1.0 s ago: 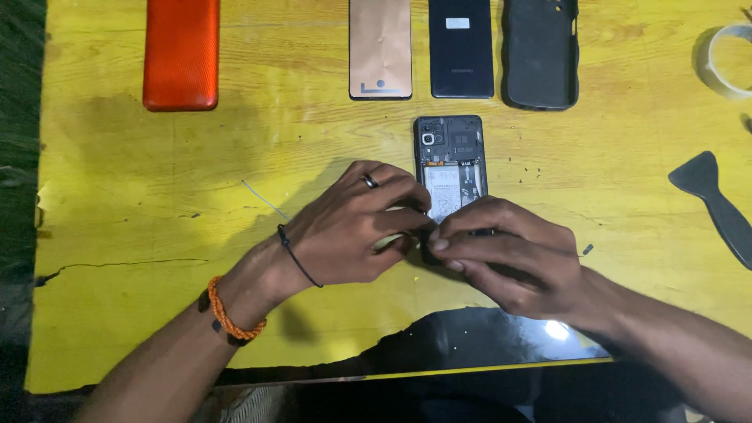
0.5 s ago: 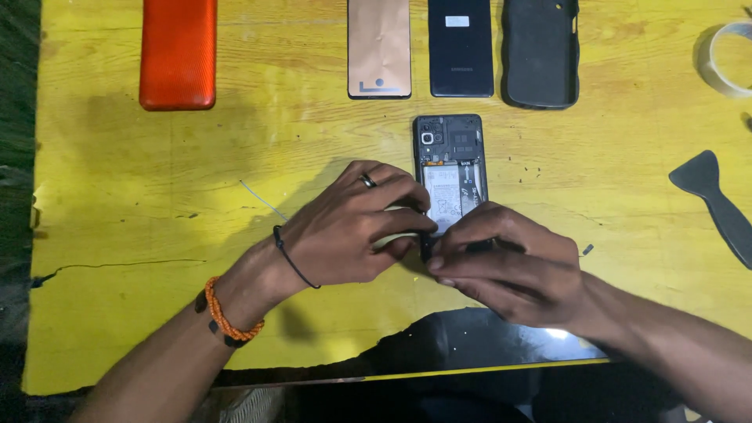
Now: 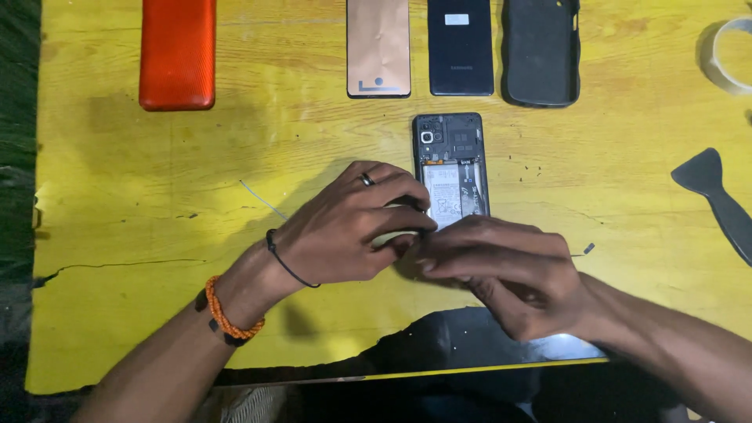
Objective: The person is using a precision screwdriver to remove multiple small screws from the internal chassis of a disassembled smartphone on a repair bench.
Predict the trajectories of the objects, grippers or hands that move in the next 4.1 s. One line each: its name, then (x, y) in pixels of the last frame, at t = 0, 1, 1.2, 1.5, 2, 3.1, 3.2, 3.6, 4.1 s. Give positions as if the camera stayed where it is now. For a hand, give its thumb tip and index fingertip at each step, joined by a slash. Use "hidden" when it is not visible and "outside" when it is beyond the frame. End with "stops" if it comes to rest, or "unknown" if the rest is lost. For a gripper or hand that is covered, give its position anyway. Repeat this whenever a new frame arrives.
left hand: (409, 237)/(429, 230) (437, 257)/(420, 256) (447, 271)/(440, 242) (431, 259)/(423, 257) (438, 261)/(429, 257) (453, 277)/(444, 241) (436, 265)/(437, 254) (448, 279)/(451, 241) (433, 262)/(433, 259)
right hand: (455, 267)/(432, 266) (460, 256)/(433, 251) (441, 291)/(450, 237) (460, 266)/(437, 250) (464, 258)/(435, 250) (441, 282)/(444, 241) (448, 271)/(444, 240) (448, 273)/(454, 236) (450, 265)/(442, 244)

